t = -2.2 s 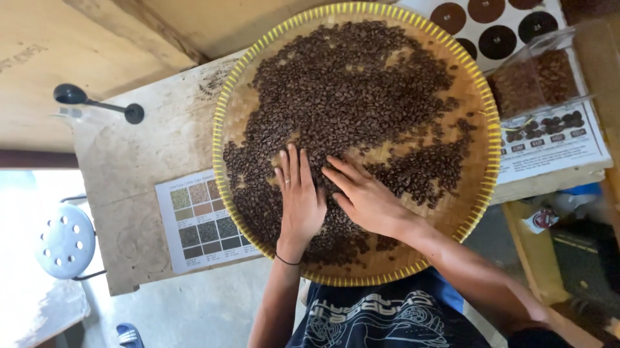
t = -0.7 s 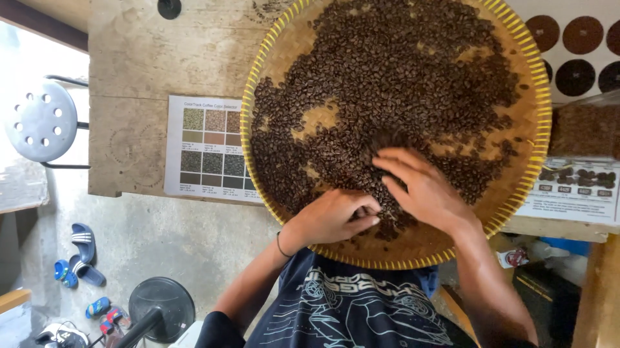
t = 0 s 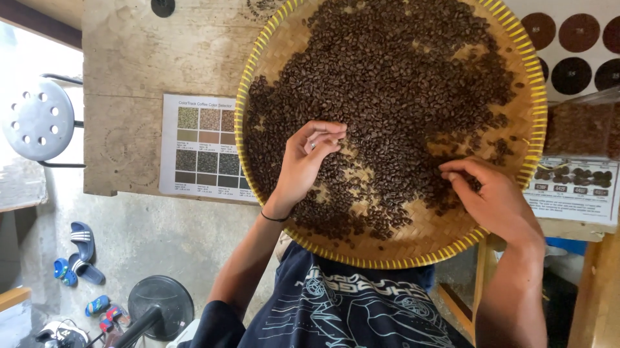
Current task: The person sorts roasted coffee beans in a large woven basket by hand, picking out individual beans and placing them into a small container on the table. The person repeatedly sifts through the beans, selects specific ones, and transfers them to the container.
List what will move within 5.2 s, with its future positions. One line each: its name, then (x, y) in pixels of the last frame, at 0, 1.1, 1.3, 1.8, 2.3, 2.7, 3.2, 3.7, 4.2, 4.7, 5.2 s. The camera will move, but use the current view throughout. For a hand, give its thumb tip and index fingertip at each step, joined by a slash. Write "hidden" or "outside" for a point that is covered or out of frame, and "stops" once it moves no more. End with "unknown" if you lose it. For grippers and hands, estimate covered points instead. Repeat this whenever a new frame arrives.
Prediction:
left hand: (337, 142)/(342, 129) (313, 120)/(321, 113) (318, 119)/(325, 110) (311, 112)/(316, 101) (306, 113)/(311, 104) (340, 131)/(353, 119) (329, 133)/(335, 122) (338, 108)/(346, 99) (363, 84)/(364, 72) (342, 77)/(342, 77) (305, 99)/(316, 99)
right hand: (453, 178)/(439, 170) (447, 80)/(440, 67) (464, 82)/(462, 67) (349, 149)/(343, 103) (361, 136)/(347, 133) (434, 91)/(427, 85) (386, 90)/(389, 68) (386, 101)/(382, 88) (370, 114)/(377, 128) (387, 99)/(383, 104) (378, 108)/(362, 99)

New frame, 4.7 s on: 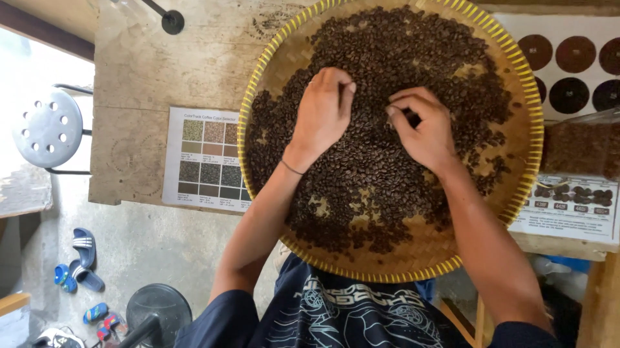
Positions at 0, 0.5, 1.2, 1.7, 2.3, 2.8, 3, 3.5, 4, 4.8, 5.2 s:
left hand: (349, 85)/(349, 86) (313, 105)/(323, 106) (299, 107)/(313, 99) (315, 130)/(317, 130) (350, 153)/(354, 151) (359, 162)/(361, 154) (355, 156)/(359, 152) (319, 118)/(334, 131) (340, 118)/(354, 119) (352, 143)/(355, 139) (366, 161)/(374, 158)
right hand: (392, 108)/(388, 112) (383, 116)/(368, 107) (387, 115)/(377, 113) (405, 98)/(396, 92) (384, 157)/(376, 144) (387, 147)/(378, 142) (381, 156)/(376, 153) (363, 163)/(360, 158) (396, 130)/(391, 129) (403, 129)/(393, 126) (406, 134)/(393, 130)

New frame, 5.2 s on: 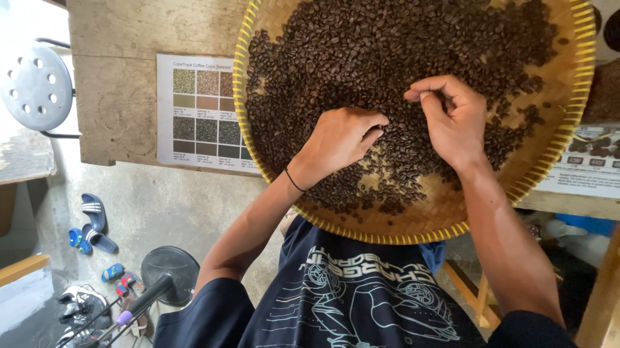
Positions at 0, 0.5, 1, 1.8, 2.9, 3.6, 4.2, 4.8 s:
small handful of roasted coffee beans: hidden hidden hidden (350, 109) (333, 80) (393, 91) (389, 103) (397, 99)
left hand: (378, 129)/(386, 125) (383, 133)/(385, 132) (374, 112)/(371, 112) (354, 84)/(362, 99) (332, 51)/(342, 71) (397, 65)/(408, 79) (392, 78)/(408, 81) (386, 68)/(411, 75)
right hand: (426, 96)/(410, 92) (426, 97)/(408, 94) (427, 101)/(416, 93) (412, 151)/(414, 149) (465, 82)/(458, 81) (437, 90)/(441, 91) (437, 93)/(442, 95) (511, 91)/(492, 70)

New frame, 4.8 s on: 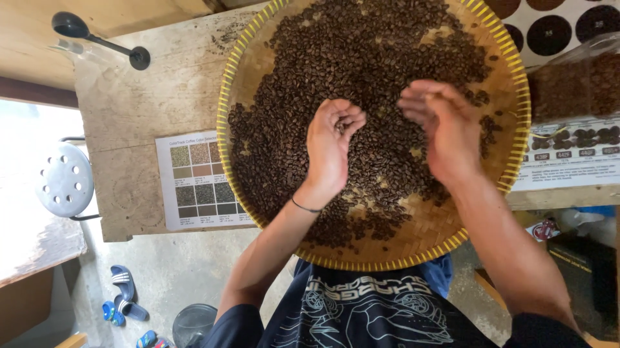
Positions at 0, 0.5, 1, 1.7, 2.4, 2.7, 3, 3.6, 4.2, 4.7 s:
small handful of roasted coffee beans: (340, 125) (428, 140) hidden hidden hidden hidden hidden hidden hidden hidden
left hand: (324, 101)/(346, 103) (433, 135)/(431, 91) (323, 105)/(310, 74) (336, 133)/(310, 94) (325, 141)/(330, 125) (331, 113)/(342, 100) (374, 56)/(378, 46) (375, 44)/(368, 43) (365, 60)/(371, 52) (405, 57)/(407, 44)
right hand: (430, 98)/(410, 85) (441, 113)/(424, 122) outside (423, 68)/(441, 33) (366, 143)/(353, 135) (381, 164)/(365, 159) (376, 183)/(368, 181) (411, 87)/(407, 85) (403, 63)/(401, 56) (418, 49)/(414, 42)

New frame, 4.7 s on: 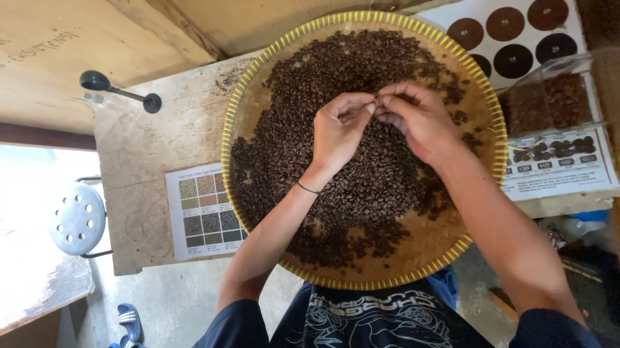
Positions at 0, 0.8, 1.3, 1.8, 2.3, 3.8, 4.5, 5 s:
round woven basket of coffee beans with yellow rim: (364, 150) (364, 150) (364, 150) (364, 150) (364, 150) (364, 150) (345, 118) (344, 125)
left hand: (371, 106)/(373, 95) (360, 109)/(369, 93) (350, 134)/(347, 110) (347, 169)/(325, 135) (339, 163)/(332, 140) (280, 154)/(278, 155) (231, 195)/(216, 169) (248, 207)/(221, 188)
right hand: (384, 97)/(380, 91) (534, 71)/(536, 116) outside/(608, 36) (394, 162)/(380, 159) (360, 175)/(349, 160) (441, 109)/(458, 135) (482, 165)/(493, 152) (466, 165)/(492, 137)

